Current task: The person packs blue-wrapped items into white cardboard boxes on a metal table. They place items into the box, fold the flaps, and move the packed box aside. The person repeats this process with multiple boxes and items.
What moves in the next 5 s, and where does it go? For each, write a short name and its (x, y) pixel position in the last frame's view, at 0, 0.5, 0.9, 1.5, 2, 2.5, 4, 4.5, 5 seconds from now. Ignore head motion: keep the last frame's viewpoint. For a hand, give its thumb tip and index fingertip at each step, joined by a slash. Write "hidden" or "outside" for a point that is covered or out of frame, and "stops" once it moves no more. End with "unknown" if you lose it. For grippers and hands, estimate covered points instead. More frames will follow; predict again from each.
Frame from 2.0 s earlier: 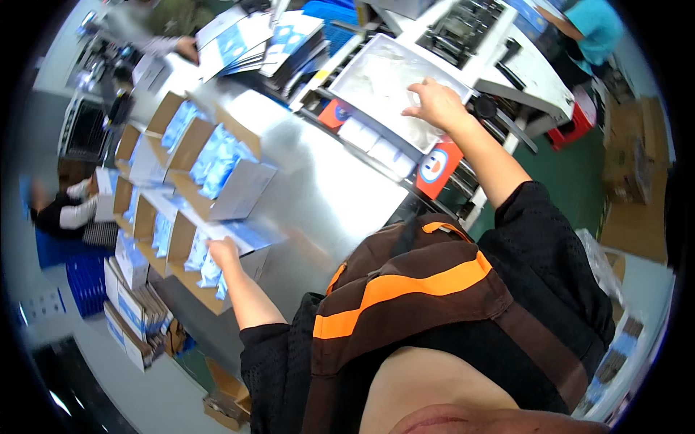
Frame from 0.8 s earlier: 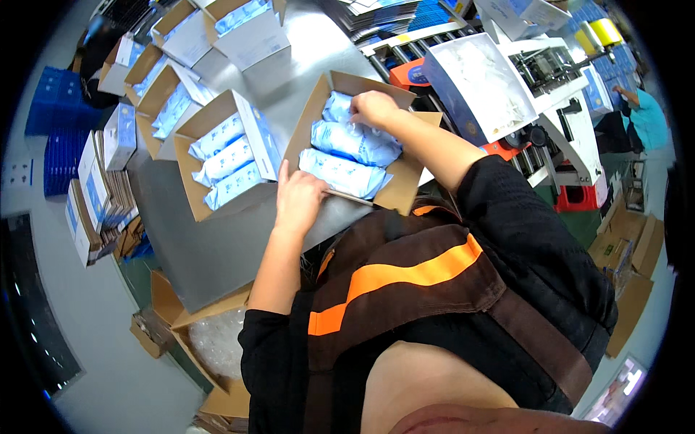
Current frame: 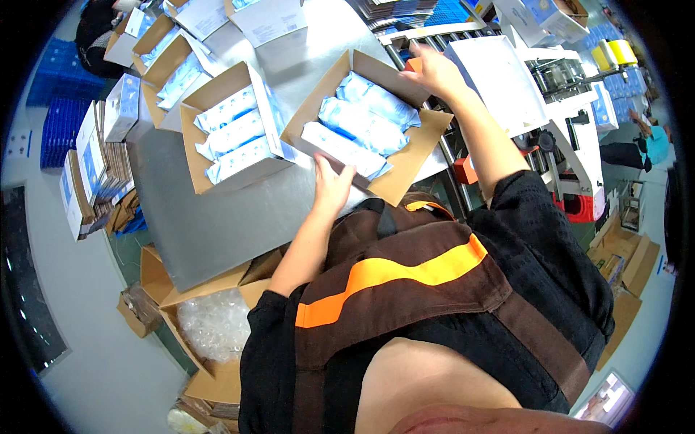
white cardboard box of blue packs: (358, 128) (352, 124) (349, 115) (364, 134) (421, 119) hidden hidden hidden hidden
white cardboard box of blue packs: (232, 128) (232, 128) (232, 128) (232, 128) (232, 128) (285, 134) (352, 140) (363, 136) (364, 138)
small clear plastic packet: hidden hidden hidden hidden hidden hidden (489, 55) (522, 66) (389, 114)
left hand: (348, 167)/(313, 152) (362, 182)/(350, 155) (339, 119)/(336, 102) (371, 172)/(356, 116) (438, 139)/(425, 99) (308, 158)/(301, 151) (331, 146)/(333, 140) (334, 152)/(334, 139) (320, 142)/(318, 128)
right hand: (404, 65)/(410, 60) (377, 139)/(380, 131) (349, 53)/(349, 40) (377, 136)/(377, 113) (459, 92)/(455, 82) (494, 68)/(496, 55) (488, 61)/(491, 57) (522, 61)/(523, 59) (409, 119)/(402, 110)

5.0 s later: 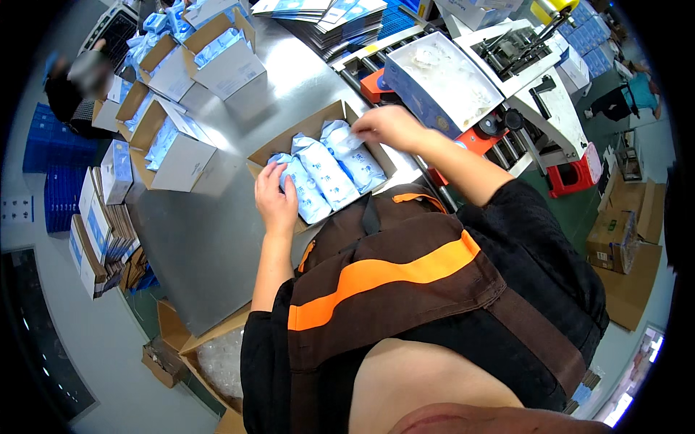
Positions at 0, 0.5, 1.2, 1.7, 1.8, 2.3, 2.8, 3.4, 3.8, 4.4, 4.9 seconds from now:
white cardboard box of blue packs: (323, 166) (326, 164) (325, 169) (335, 176) (334, 175) (339, 171) (386, 139) hidden hidden hidden hidden
white cardboard box of blue packs: (224, 56) (224, 56) (224, 56) (224, 56) (224, 56) (224, 56) (224, 56) (267, 121) (347, 151) (339, 162) (341, 167)
left hand: (288, 178)/(284, 166) (309, 205)/(271, 188) (323, 172)/(316, 163) (309, 147)/(294, 136) (312, 151)/(296, 147) (343, 195)/(317, 156) (399, 152)/(378, 116) (297, 144)/(293, 138) (365, 150)/(365, 138) (329, 178)/(319, 157) (317, 196)/(269, 177)
right hand: (365, 137)/(357, 131) (366, 137)/(366, 122) (308, 140)/(302, 124) (329, 179)/(319, 163) (332, 178)/(321, 161) (341, 176)/(329, 159) (399, 140)/(395, 120) (423, 59)/(424, 49) (387, 127)/(375, 106) (441, 58)/(443, 56) (352, 122)/(353, 118)

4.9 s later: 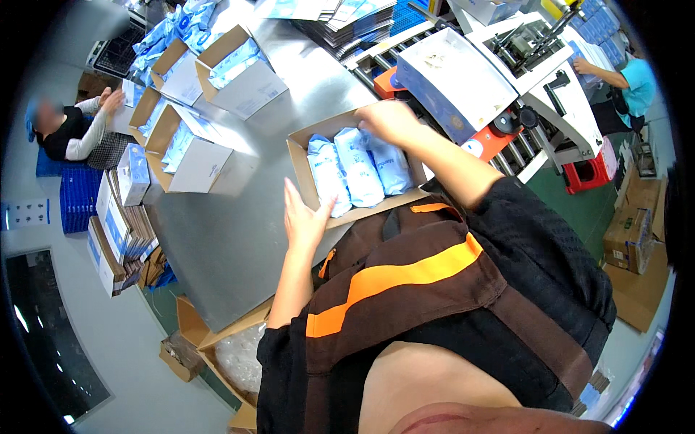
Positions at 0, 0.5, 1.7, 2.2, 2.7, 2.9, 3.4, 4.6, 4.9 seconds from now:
white cardboard box of blue packs: (356, 168) (360, 165) (414, 119) hidden hidden hidden hidden hidden hidden
white cardboard box of blue packs: (241, 74) (241, 74) (241, 74) (250, 69) (348, 167) stops
small clear plastic packet: hidden hidden hidden (457, 65) (399, 107) (357, 132) hidden hidden hidden
left hand: (333, 198)/(284, 180) (370, 182)/(351, 175) (400, 128)/(393, 92) (272, 68)/(268, 81) (364, 178)/(364, 165) (329, 151)/(329, 148) (319, 149)/(314, 144) (349, 166)/(339, 152) (347, 182)/(341, 156)
right hand: (366, 122)/(367, 118) (357, 145)/(368, 149) (436, 109)/(427, 96) (455, 68)/(457, 63) (402, 86)/(397, 89) (352, 122)/(353, 119) (378, 182)/(377, 177) (329, 109)/(321, 99) (366, 166)/(355, 152)

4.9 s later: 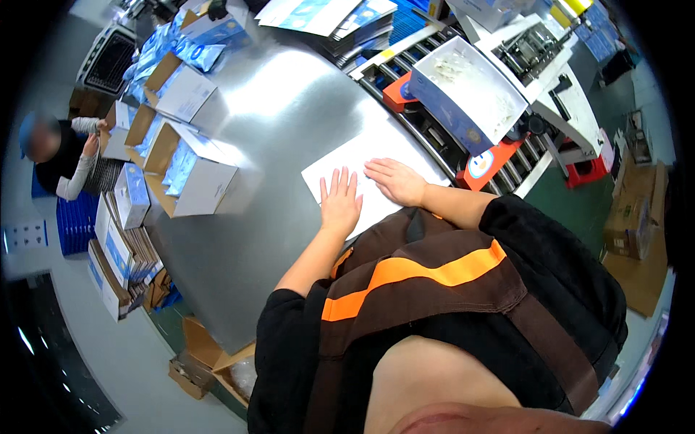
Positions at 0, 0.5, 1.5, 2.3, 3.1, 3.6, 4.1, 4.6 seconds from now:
white cardboard box of blue packs: (364, 182) (422, 148) hidden hidden hidden hidden hidden hidden
white cardboard box of blue packs: (190, 170) (190, 170) (303, 215) (317, 207) (320, 208) (322, 209) (323, 214) (323, 217)
small clear plastic packet: hidden hidden hidden hidden (486, 77) (494, 78) (339, 189) hidden
left hand: (362, 199)/(356, 173) (438, 183)/(419, 144) (349, 254)/(339, 245) (308, 185)/(307, 184) (325, 234)/(313, 218) (340, 246)/(327, 228) (330, 244)/(307, 228) (373, 248)/(319, 235)
right hand: (382, 182)/(369, 169) (433, 153)/(425, 138) (483, 78)/(478, 69) (454, 69)/(455, 58) (481, 68)/(480, 69) (489, 74)/(498, 78) (352, 187)/(344, 183) (341, 186)/(354, 187)

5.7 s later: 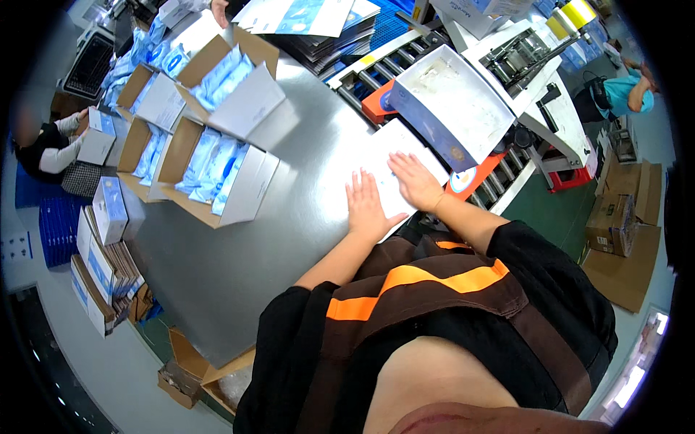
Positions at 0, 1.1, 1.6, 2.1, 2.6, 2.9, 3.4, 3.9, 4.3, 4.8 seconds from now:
white cardboard box of blue packs: (217, 171) (217, 171) (217, 171) (307, 194) (312, 204) (311, 198) (312, 202) (315, 203) (318, 201) (388, 161)
small clear plastic packet: hidden (463, 116) (327, 200) (317, 183) (309, 184) hidden hidden hidden hidden hidden
right hand: (405, 178)/(391, 161) (470, 107)/(460, 97) (337, 170)/(328, 166) (333, 187)/(324, 182) (317, 175)/(310, 165) (446, 80)/(447, 68) (378, 140)/(369, 130) (283, 172)/(280, 166) (327, 199)/(313, 185) (407, 161)/(398, 145)

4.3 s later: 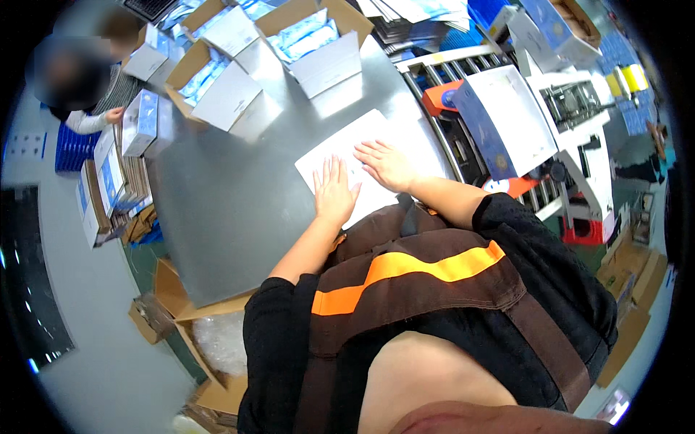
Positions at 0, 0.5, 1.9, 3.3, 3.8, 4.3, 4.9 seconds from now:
white cardboard box of blue packs: (358, 168) (432, 152) hidden hidden hidden hidden hidden
white cardboard box of blue packs: (315, 46) (315, 46) (315, 46) (364, 179) (380, 176) (447, 156) hidden
white cardboard box of blue packs: (214, 86) (214, 86) (214, 86) (214, 86) (214, 86) (214, 86) (294, 143)
left hand: (363, 189)/(344, 158) (450, 186)/(433, 141) (373, 150)/(374, 141) (368, 183)/(374, 169) (394, 211)/(373, 167) (416, 149)/(414, 113) (340, 134)/(335, 128)
right hand: (367, 169)/(357, 153) (450, 157)/(445, 140) (429, 147)/(424, 139) (351, 150)/(352, 142) (394, 179)/(388, 159) (475, 131)/(469, 116) (518, 112)/(511, 110)

